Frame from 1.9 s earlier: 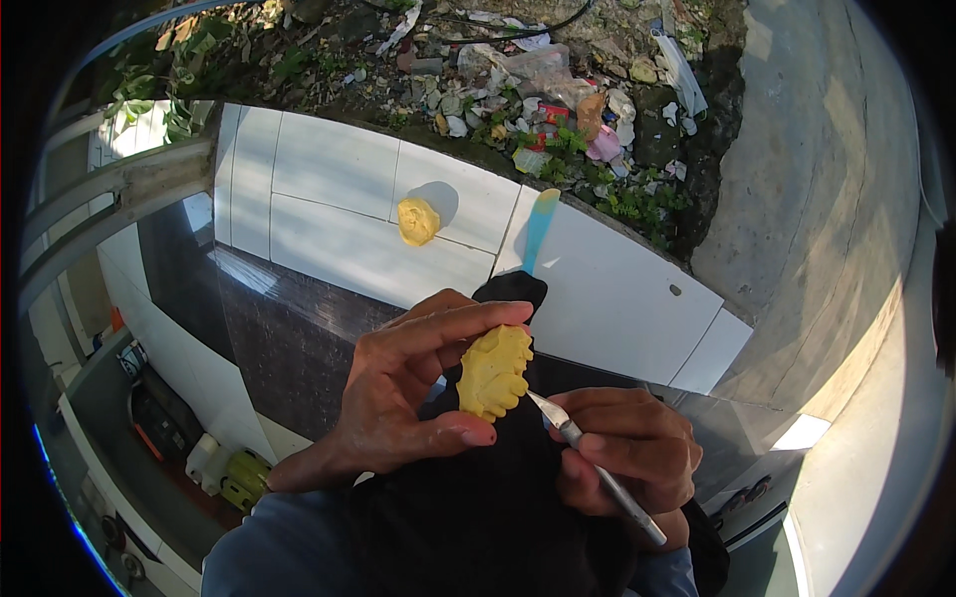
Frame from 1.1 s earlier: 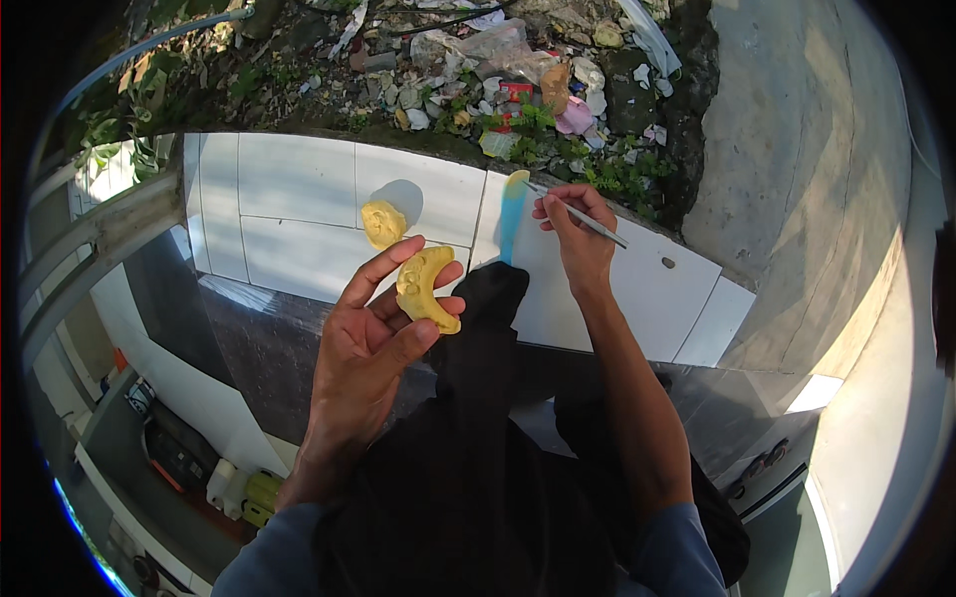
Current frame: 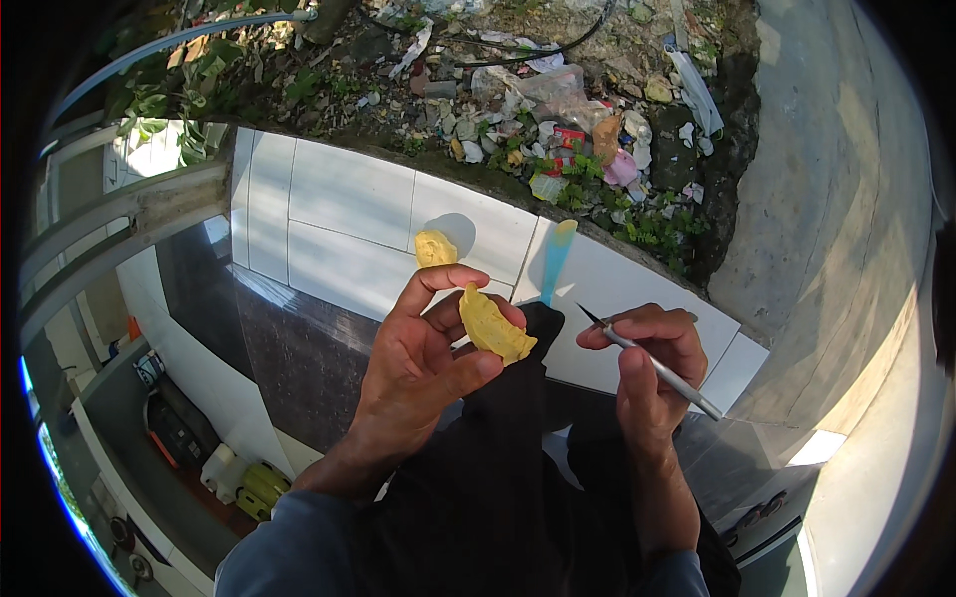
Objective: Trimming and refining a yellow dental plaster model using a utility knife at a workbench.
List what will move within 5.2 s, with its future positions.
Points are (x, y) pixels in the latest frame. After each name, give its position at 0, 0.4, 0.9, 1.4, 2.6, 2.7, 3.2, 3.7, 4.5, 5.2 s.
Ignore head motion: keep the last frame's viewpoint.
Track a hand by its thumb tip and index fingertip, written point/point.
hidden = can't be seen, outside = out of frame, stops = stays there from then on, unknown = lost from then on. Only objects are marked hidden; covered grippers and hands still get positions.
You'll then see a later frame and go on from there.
yellow arch-shaped dental plaster model: (491, 328) (515, 363) (513, 372) (517, 373) (488, 311) (488, 309) (520, 344) (543, 412) (543, 421) (535, 411)
silver craft knife: (651, 363) (618, 467) (604, 470) (609, 471) (616, 262) (613, 259) (663, 389) (661, 480) (653, 493) (655, 481)
left hand: (500, 361)/(480, 271) (531, 415)/(493, 308) (532, 424)/(485, 323) (534, 426)/(494, 324) (471, 314)/(484, 276) (471, 312)/(484, 276) (510, 370)/(511, 283) (514, 431)/(561, 349) (522, 448)/(565, 372) (524, 454)/(550, 367)
right hand: (624, 352)/(626, 325) (566, 455)/(621, 421) (557, 447)/(603, 429) (560, 457)/(601, 434) (595, 242)/(591, 239) (592, 242)/(589, 241) (634, 383)/(638, 349) (617, 459)/(644, 451) (610, 466)/(629, 462) (614, 469)/(635, 446)

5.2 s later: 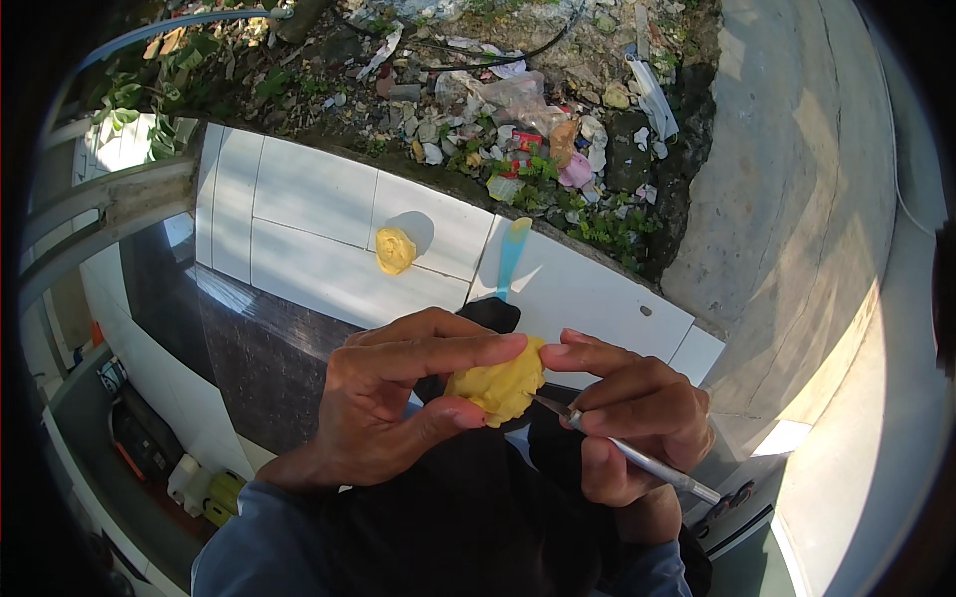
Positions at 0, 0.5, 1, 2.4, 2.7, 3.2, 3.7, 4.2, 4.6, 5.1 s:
yellow arch-shaped dental plaster model: (500, 384) (499, 365) (480, 366) stops
silver craft knife: (623, 448) (625, 443) (578, 461) (588, 467) (582, 459) (599, 451) (574, 455) (581, 462) (573, 457) (591, 458)
left hand: (493, 426)/(513, 341) (498, 426)/(492, 298) (499, 440)/(469, 306) (505, 434)/(472, 297) stops
right hand: (582, 436)/(600, 415) (595, 448)/(616, 409) (530, 426)/(558, 422) (535, 436)/(566, 425) (530, 427)/(562, 417) (535, 425)/(569, 413) (533, 425)/(557, 424) (535, 434)/(559, 429) (533, 430)/(554, 425) (538, 429)/(568, 421)

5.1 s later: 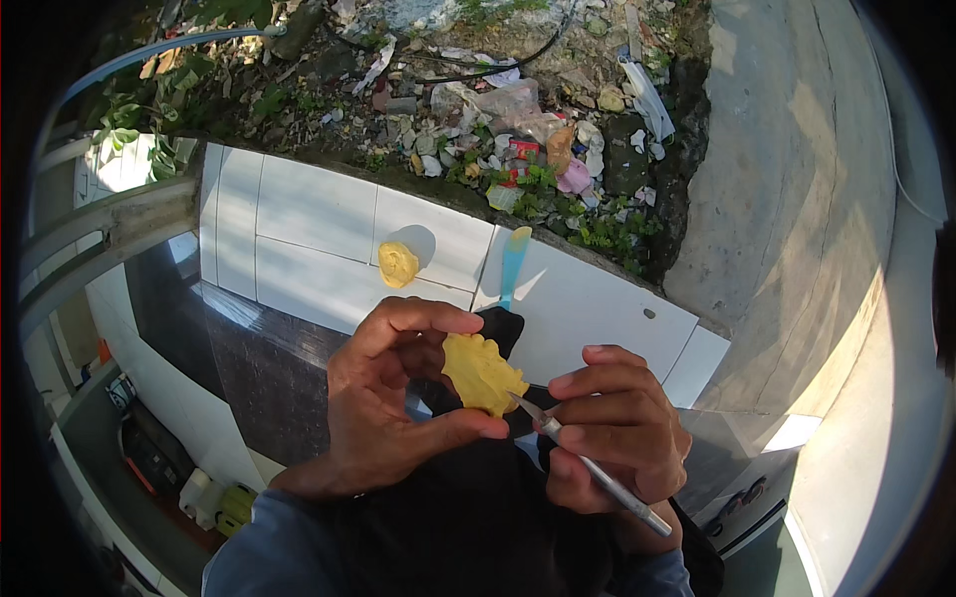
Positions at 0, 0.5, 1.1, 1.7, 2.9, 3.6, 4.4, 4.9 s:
yellow arch-shaped dental plaster model: (481, 373) (483, 376) (483, 376) (482, 376) (437, 290) (470, 329) (471, 339) (441, 305)
silver craft knife: (589, 464) (571, 466) (580, 473) (578, 465) (570, 267) (596, 404) (562, 411) (585, 260)
right hand: (537, 437)/(564, 429) (527, 441)/(547, 434) (531, 446)/(553, 439) (531, 438)/(553, 433) (545, 250)/(544, 245) (551, 388)/(586, 366) (526, 393)/(556, 374) (560, 241)/(559, 242)

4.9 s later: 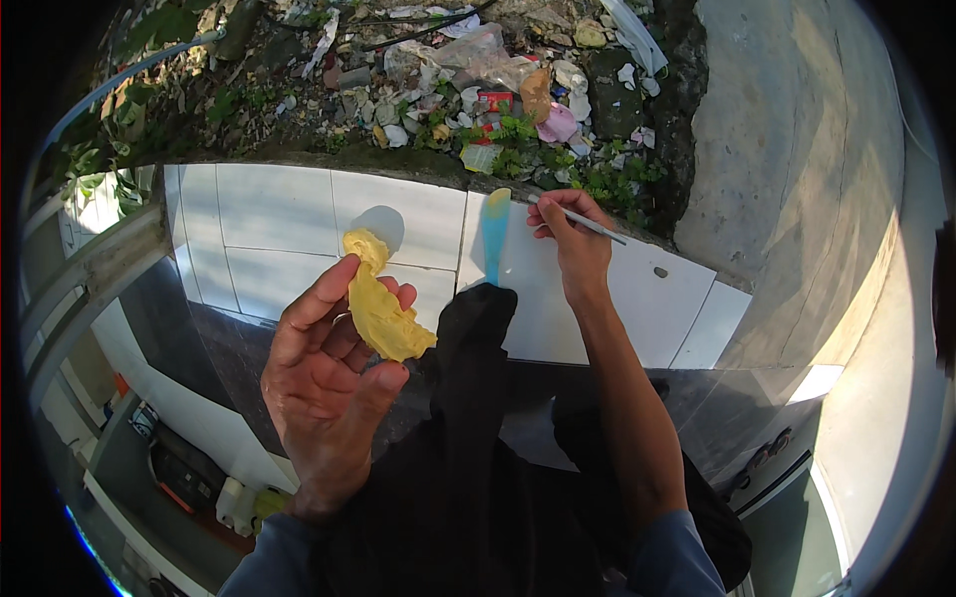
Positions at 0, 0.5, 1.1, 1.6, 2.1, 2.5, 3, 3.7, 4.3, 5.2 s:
yellow arch-shaped dental plaster model: (382, 318) (383, 302) (423, 321) (425, 364) stops
silver craft knife: (577, 218) (565, 218) (597, 314) (566, 456) (555, 461) (547, 462) (551, 457) (530, 466) (540, 470) (530, 416)
left hand: (410, 366)/(341, 259) (405, 350)/(342, 247) (441, 383)/(382, 272) (460, 434)/(382, 308) (460, 436)/(381, 312) (459, 437)/(381, 313) (459, 432)/(382, 315) (459, 440)/(378, 311) (457, 433)/(379, 308) (452, 428)/(399, 296)
right hand: (544, 200)/(543, 201) (534, 202)/(532, 202) (560, 304)/(566, 282) (519, 440)/(545, 414) (498, 433)/(519, 422) (500, 437)/(526, 423) (494, 436)/(519, 421) (483, 437)/(494, 434) (495, 439)/(498, 434) (465, 436)/(442, 382)

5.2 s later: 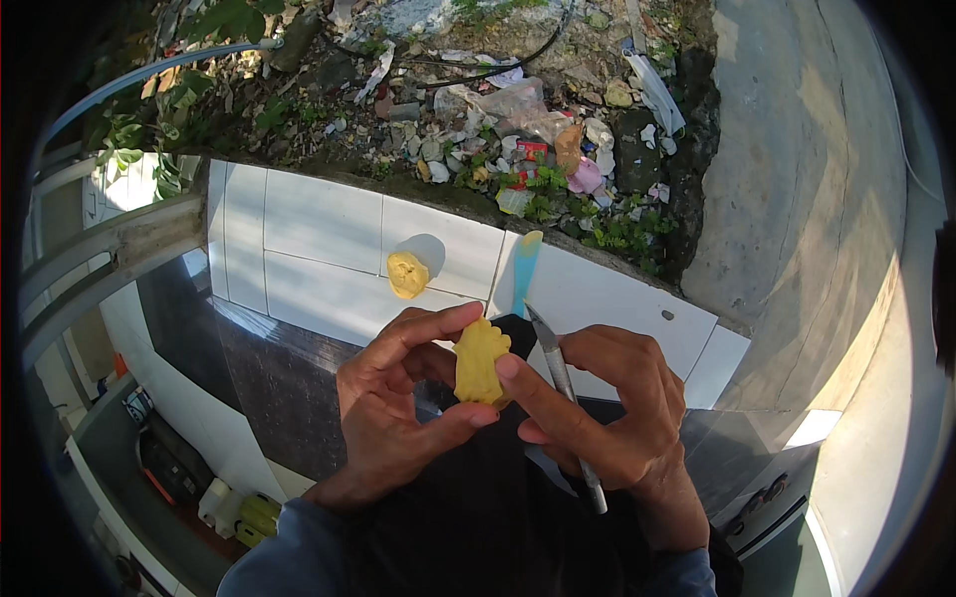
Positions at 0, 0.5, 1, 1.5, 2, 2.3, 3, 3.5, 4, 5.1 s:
yellow arch-shaped dental plaster model: (480, 364) (473, 357) (452, 342) (477, 345) (486, 374) (482, 384) (476, 386) (485, 382) (481, 382) (458, 321)
silver craft knife: (568, 406) (633, 383) (587, 279) (575, 274) (598, 440) (567, 462) (559, 463) (590, 457) (598, 427) (576, 274)
left hand: (500, 416)/(466, 304) (484, 402)/(443, 298) (462, 368)/(433, 293) (485, 378)/(453, 318) (501, 413)/(472, 354) (507, 428)/(471, 367) (504, 431)/(466, 372) (507, 429)/(470, 368) (504, 421)/(469, 361) (459, 356)/(429, 316)
right hand: (509, 425)/(503, 372) (567, 365)/(580, 340) (567, 261)/(565, 254) (554, 261)/(552, 252) (558, 422)/(585, 401) (517, 436)/(549, 426) (508, 432)/(540, 427) (517, 430)/(547, 426) (541, 392)/(536, 390) (551, 255)/(551, 249)

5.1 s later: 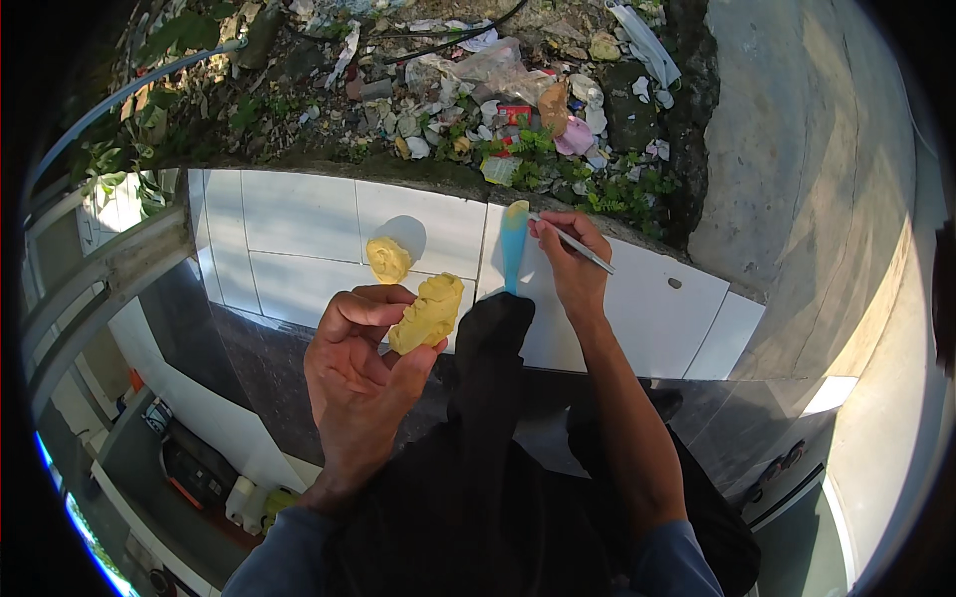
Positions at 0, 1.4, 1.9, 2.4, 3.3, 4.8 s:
yellow arch-shaped dental plaster model: (427, 315) (442, 372) (452, 368) (452, 371) (482, 355) (455, 327)
silver craft knife: (572, 243) (539, 474) (555, 466) (534, 439) (662, 341) (565, 247)
left hand: (431, 353)/(394, 312) (478, 439)/(401, 403) (477, 433)/(405, 399) (475, 435)/(408, 395) (481, 416)/(432, 402) (467, 342)/(462, 291)
right hand: (542, 225)/(542, 219) (483, 426)/(513, 432) (494, 440)/(521, 422) (479, 411)/(465, 395) (613, 298)/(621, 263) (541, 227)/(544, 224)

